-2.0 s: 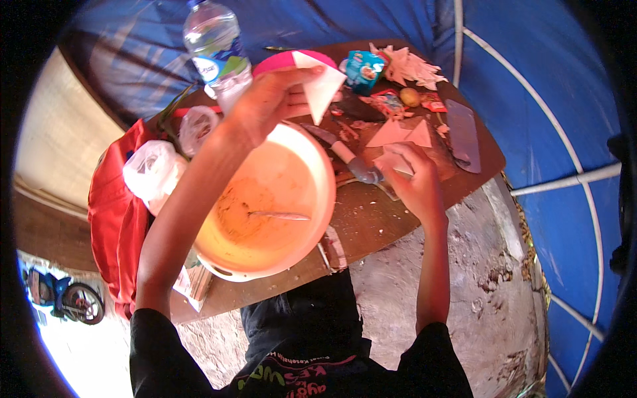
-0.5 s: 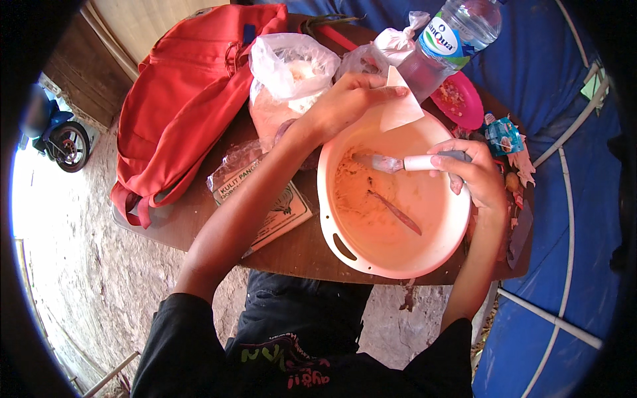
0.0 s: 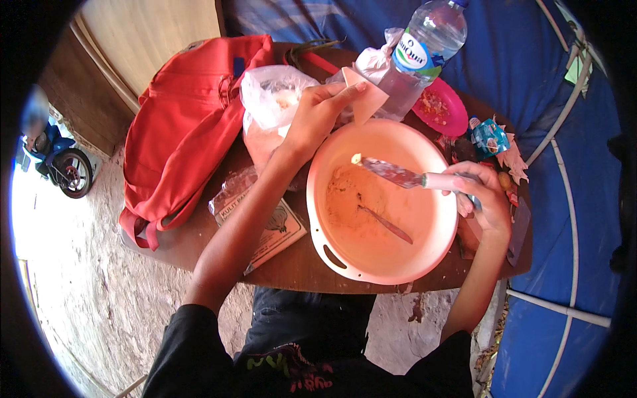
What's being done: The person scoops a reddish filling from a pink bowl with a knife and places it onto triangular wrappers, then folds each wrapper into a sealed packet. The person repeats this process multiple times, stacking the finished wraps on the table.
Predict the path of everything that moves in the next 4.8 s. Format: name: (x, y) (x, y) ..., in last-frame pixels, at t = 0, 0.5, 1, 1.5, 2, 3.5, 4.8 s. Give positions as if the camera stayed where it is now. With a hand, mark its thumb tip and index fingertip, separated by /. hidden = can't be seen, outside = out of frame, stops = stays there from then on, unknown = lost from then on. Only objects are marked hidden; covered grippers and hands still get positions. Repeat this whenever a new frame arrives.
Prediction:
knife with white and gray handle: (422, 180) (496, 88) (473, 91) (441, 85) (460, 109) (407, 202) (453, 107)
triangular dough wrapper: (364, 97) (402, 16) (390, 28) (387, 26) (372, 37) (383, 54) (391, 64)
left hand: (362, 88)/(369, 100) (381, 14)/(395, 22) (386, 23)/(402, 28) (383, 25)/(401, 22) (354, 34)/(380, 36) (372, 51)/(390, 52) (378, 49)/(398, 50)
right hand: (459, 179)/(446, 173) (532, 122)/(499, 111) (498, 115)/(485, 99) (456, 123)/(461, 99) (482, 134)/(482, 117) (416, 194)/(407, 198) (465, 136)/(455, 117)

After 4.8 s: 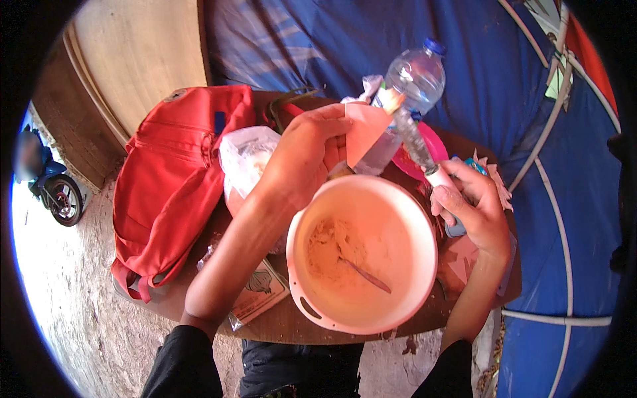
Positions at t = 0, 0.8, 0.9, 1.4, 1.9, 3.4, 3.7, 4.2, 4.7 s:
knife with white and gray handle: (429, 167) (421, 159) (428, 162) (401, 214) (375, 230) (423, 154) (420, 150) (414, 150) (414, 159)
triangular dough wrapper: (365, 128) (361, 129) (363, 132) (347, 121) (368, 139) (340, 101) (342, 100) (335, 92) (338, 99)
left hand: (352, 115)/(373, 111) (342, 118)/(359, 104) (344, 118)/(361, 106) (330, 118)/(345, 113) (357, 142)/(369, 135) (331, 106)/(346, 99) (333, 106)/(340, 111) (334, 103)/(344, 98) (332, 107)/(345, 107)
right hand: (440, 197)/(431, 176) (433, 181)/(437, 156) (441, 183)/(444, 159) (421, 223)/(416, 207) (395, 231)/(389, 217) (436, 173)/(430, 153) (431, 171)/(428, 152) (423, 174)/(427, 154) (424, 180)/(430, 158)

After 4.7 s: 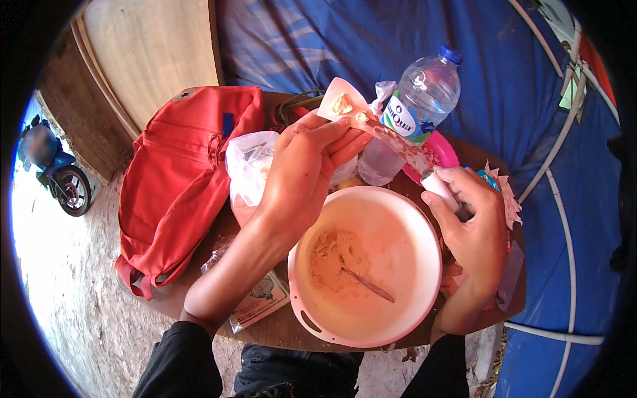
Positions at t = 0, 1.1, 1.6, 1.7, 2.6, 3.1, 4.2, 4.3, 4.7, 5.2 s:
knife with white and gray handle: (424, 172) (372, 239) (380, 236) (379, 236) (375, 228) (370, 239) (451, 181) (451, 183) (448, 181) (458, 162)
triangular dough wrapper: (347, 107) (370, 128) (366, 127) (366, 129) (363, 135) (363, 136) (371, 152) (372, 149) (372, 146) (366, 143)
left hand: (341, 116)/(355, 116) (355, 125)/(377, 130) (347, 115)/(372, 122) (346, 116)/(369, 122) (340, 108)/(368, 120) (340, 110)/(367, 121) (352, 118)/(379, 129) (352, 117)/(378, 127) (349, 116)/(377, 123) (350, 112)/(375, 122)
right hand: (433, 195)/(441, 173) (387, 242)/(387, 234) (397, 238)/(393, 227) (399, 239)/(394, 228) (390, 230)/(389, 217) (385, 243)/(383, 237) (474, 196)/(459, 184) (473, 197)/(457, 186) (468, 193)/(453, 181) (469, 186)/(465, 165)

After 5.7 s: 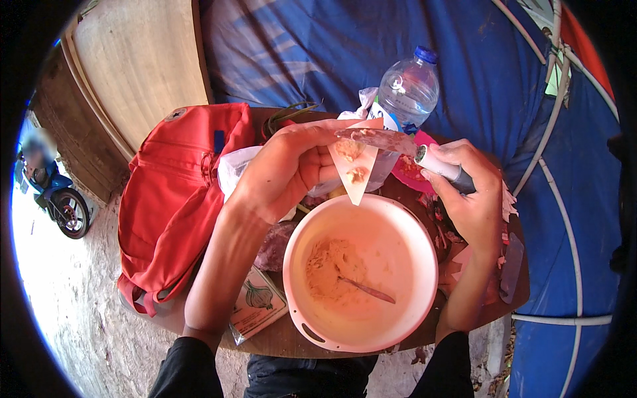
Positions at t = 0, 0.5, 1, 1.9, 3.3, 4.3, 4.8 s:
knife with white and gray handle: (416, 152) (431, 144) (404, 224) (373, 254) (360, 269) (431, 154) (431, 145)
triangular dough wrapper: (353, 156) (354, 162) (337, 134) (345, 139) stops
left hand: (335, 123)/(367, 122) (334, 132)/(364, 126) (311, 110)/(340, 109) (319, 114)/(346, 111) (319, 106)/(347, 105) (318, 115)/(357, 112) (315, 116)/(352, 111)
right hand: (432, 170)/(438, 152) (445, 160)/(452, 147) (428, 229)/(419, 214) (395, 253)/(382, 246) (381, 268)/(366, 260) (443, 179)/(446, 157) (444, 166)/(450, 150)

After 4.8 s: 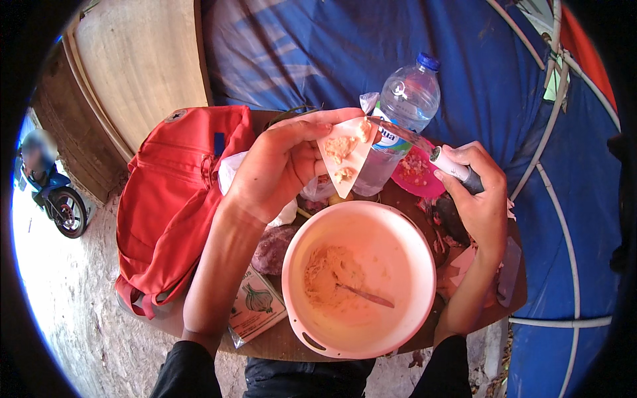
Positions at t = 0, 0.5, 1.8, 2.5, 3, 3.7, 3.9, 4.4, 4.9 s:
knife with white and gray handle: (432, 151) (413, 209) (362, 263) (354, 275) (387, 255) (425, 160) (416, 159) (428, 155) (395, 269)
triangular dough wrapper: (346, 149) (328, 132) (321, 132) (310, 137) (321, 119) (329, 113) (337, 121) (340, 120) (350, 128)
left hand: (319, 121)/(354, 116) (300, 109)/(327, 105) (292, 122)/(319, 118) (288, 132)/(306, 124) (289, 122)/(312, 117) (294, 107)/(310, 90) (302, 110)/(315, 90) (301, 107)/(320, 90) (317, 117)/(343, 110)
right hand: (444, 172)/(450, 156) (432, 223)/(425, 200) (380, 267)/(375, 258) (368, 276)/(373, 268) (413, 260)/(400, 247) (431, 182)/(435, 154) (424, 180)/(429, 151) (437, 174)/(440, 148) (416, 276)/(417, 262)

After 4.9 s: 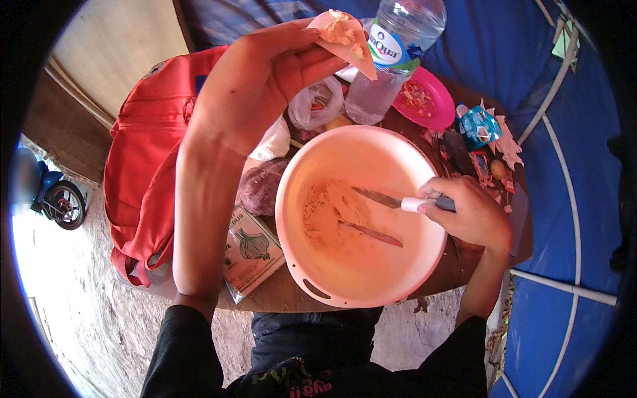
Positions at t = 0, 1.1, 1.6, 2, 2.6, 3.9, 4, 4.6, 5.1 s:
knife with white and gray handle: (403, 204) (481, 203) (449, 195) hidden hidden hidden hidden hidden hidden
triangular dough wrapper: (344, 39) (360, 63) (390, 98) (378, 85) (396, 83) (386, 72) (398, 70) (402, 87) (402, 85)
left hand: (304, 26)/(335, 22) (321, 40)/(353, 37) (364, 67)/(394, 65) (357, 51)/(373, 43) (358, 66)/(373, 76) (355, 68)/(367, 54) (371, 85)/(379, 51) (392, 94)/(397, 73) (385, 96)/(390, 78)
right hand: (427, 212)/(427, 197) (480, 230)/(487, 212) (446, 207)/(456, 179) (438, 68)/(403, 67) (437, 56)/(418, 52) (401, 84)/(404, 60) (410, 84)/(416, 59) (404, 108)/(410, 77) (406, 101)/(413, 80)

